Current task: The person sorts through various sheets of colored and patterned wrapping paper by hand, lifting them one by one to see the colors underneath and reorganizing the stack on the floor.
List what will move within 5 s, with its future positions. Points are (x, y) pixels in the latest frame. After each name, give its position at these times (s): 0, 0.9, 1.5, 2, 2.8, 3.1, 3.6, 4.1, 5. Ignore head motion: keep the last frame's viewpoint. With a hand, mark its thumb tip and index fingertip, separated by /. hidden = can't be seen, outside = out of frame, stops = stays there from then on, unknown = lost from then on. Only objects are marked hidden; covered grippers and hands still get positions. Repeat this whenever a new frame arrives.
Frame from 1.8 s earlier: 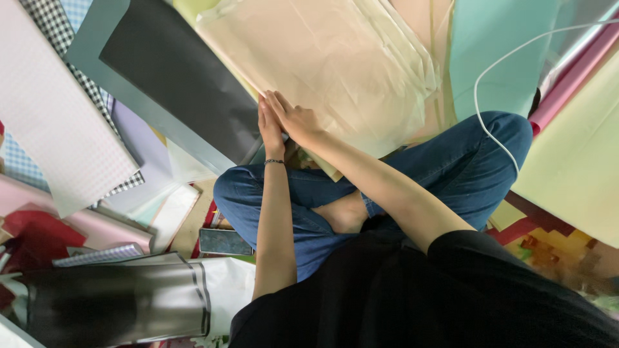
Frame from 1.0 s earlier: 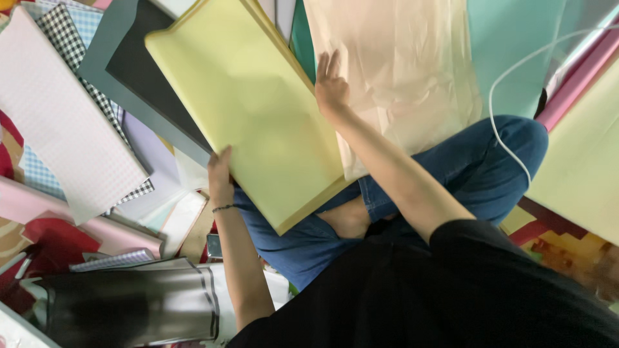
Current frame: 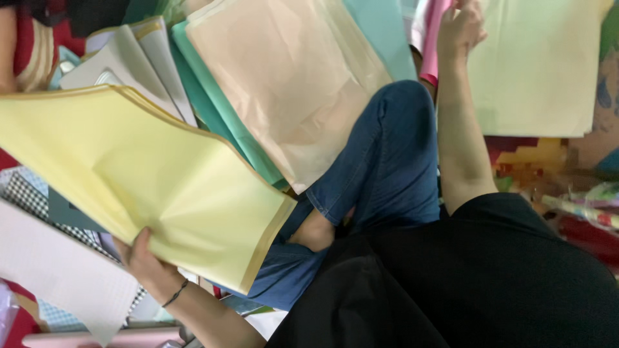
yellow paper with gold border: (155, 174) (231, 149) (135, 139) (112, 169) hidden hidden (314, 240) (143, 226) (153, 190)
pale cream-yellow paper: (532, 63) (429, 70) (258, 138) (220, 175) (215, 173) (226, 165) (205, 232) (227, 255) (227, 257)
left hand: (154, 236)/(118, 229) (225, 193)/(212, 186) (226, 190)/(213, 191) (221, 194)/(201, 194) (219, 194)/(219, 192) (223, 190)/(226, 190) (192, 249)/(188, 236) (233, 290)/(208, 283) (188, 287)/(172, 287)
right hand: (464, 16)/(470, 1) (365, 59)/(365, 39) (260, 210)/(239, 194) (249, 229)/(221, 214) (258, 225)/(244, 211) (315, 223)/(310, 230) (270, 207)/(260, 195) (279, 210)/(274, 190) (259, 230)/(256, 213)

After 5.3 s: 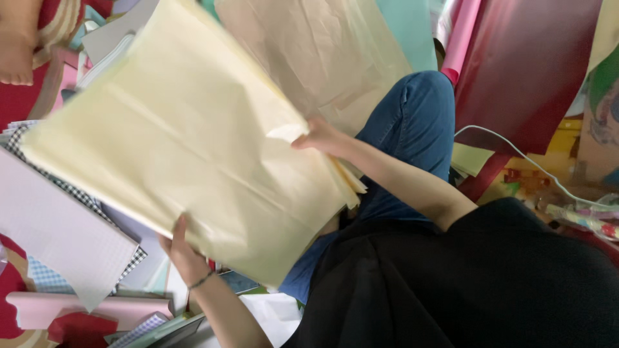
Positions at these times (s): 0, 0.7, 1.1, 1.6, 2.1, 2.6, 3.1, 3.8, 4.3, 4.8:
yellow paper with gold border: (346, 179) (162, 158) (56, 265) outside (242, 253) (138, 256) (137, 264) (52, 271) stops
pale cream-yellow paper: (193, 145) (241, 233) (167, 272) outside (180, 306) (142, 327) (132, 321) (134, 314) stops
black paper with grey-teal border: (181, 171) (181, 171) (181, 171) (181, 171) (181, 171) (181, 171) (181, 171) (193, 165) (162, 190) (159, 180)
left hand: (185, 218)/(160, 217) (199, 276)/(193, 274) (182, 327)/(169, 329) outside outside outside (163, 285)/(141, 299) (164, 265)/(145, 270) (189, 222)/(172, 237) (182, 221)/(180, 233)
right hand: (292, 154)/(292, 138) (268, 212)/(273, 199) (238, 248)/(249, 236) (156, 309)/(173, 287) (199, 280)/(196, 261) (158, 306)/(162, 284) (158, 321)/(167, 297) (220, 157)/(217, 137) (212, 191)/(200, 177) (218, 200)/(225, 185)

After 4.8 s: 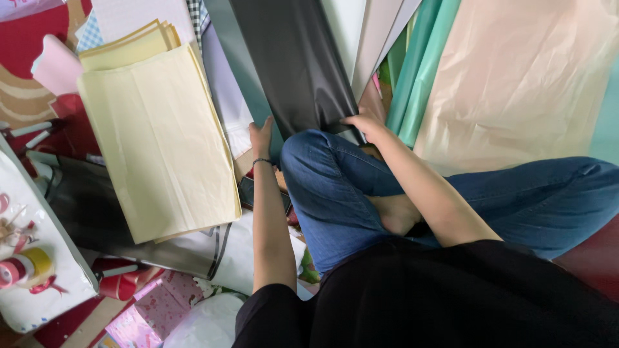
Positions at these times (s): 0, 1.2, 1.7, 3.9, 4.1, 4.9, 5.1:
black paper with grey-teal border: (285, 58) (332, 34) (428, 48) hidden hidden (446, 58) (446, 58)
smoky translucent sheet with black line border: (106, 222) (106, 222) (106, 222) (365, 117) (384, 100) (368, 60) (366, 61)
black sheets with white-lined edge: hidden hidden hidden (102, 272) (102, 272) (89, 217) (93, 216)
left hand: (277, 112)/(259, 119) (272, 71)/(267, 62) (371, 103)/(361, 88) unknown
right hand: (329, 124)/(339, 115) (368, 64)/(378, 62) (441, 138)/(448, 126) (470, 140)/(474, 139) (460, 157)/(457, 161) (449, 126)/(449, 126) (430, 127)/(437, 127)

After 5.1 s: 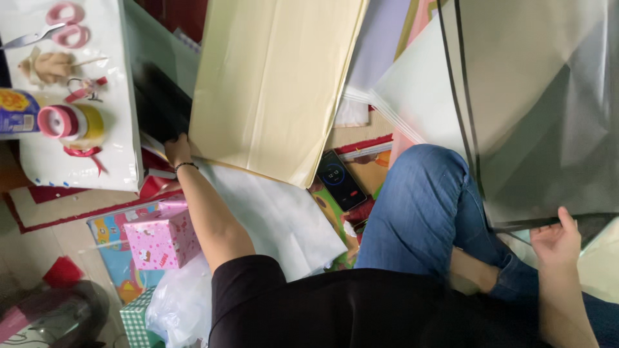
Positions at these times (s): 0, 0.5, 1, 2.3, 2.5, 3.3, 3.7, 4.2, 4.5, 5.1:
smoky translucent sheet with black line border: (537, 106) (489, 91) (424, 82) (470, 137) (470, 137) (470, 137) (470, 137) outside outside outside
black sheets with white-lined edge: (162, 102) (158, 97) (202, 137) (450, 55) (435, 54) (459, 55) (616, 152) outside outside outside
left hand: (184, 135)/(182, 140) (174, 113)/(170, 113) (248, 56)/(257, 62) (355, 71)/(341, 55) (356, 63)/(338, 53) (404, 29)/(383, 16) (528, 161)/(518, 134) (560, 161)/(539, 146) (542, 157)/(536, 139) (543, 156)/(540, 125)
right hand: (558, 211)/(565, 215) (477, 167)/(475, 164) (396, 135)/(395, 133) (453, 89)/(460, 92) (444, 79)/(458, 82) (517, 33)/(523, 36) outside outside outside outside

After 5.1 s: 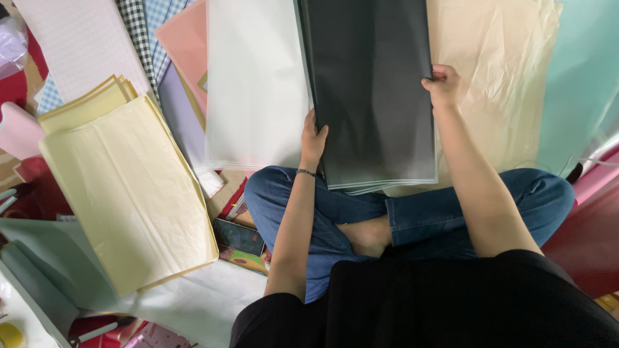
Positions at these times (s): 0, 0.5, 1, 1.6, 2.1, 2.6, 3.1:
black sheets with white-lined edge: (372, 87) (364, 83) (376, 79) (383, 92) (378, 98) (373, 89) (412, 154)
black and white gingham paper: (135, 34) (135, 34) (135, 34) (135, 34) (135, 34) (148, 26) (387, 38)
pale pink grid paper: (77, 46) (77, 46) (77, 46) (77, 46) (42, 41) (74, 21) (74, 21)
left hand: (330, 123)/(315, 104) (322, 121)/(309, 98) (220, 114)/(213, 92) (143, 92)/(119, 83) (106, 108)/(107, 110) (194, 65)/(197, 23) (413, 119)/(417, 99)
right hand: (421, 80)/(429, 66) (410, 72)/(422, 69) (417, 76)/(431, 72) (420, 85)/(435, 90) (420, 89)/(431, 95) (413, 86)/(429, 85) (426, 84)/(445, 49)

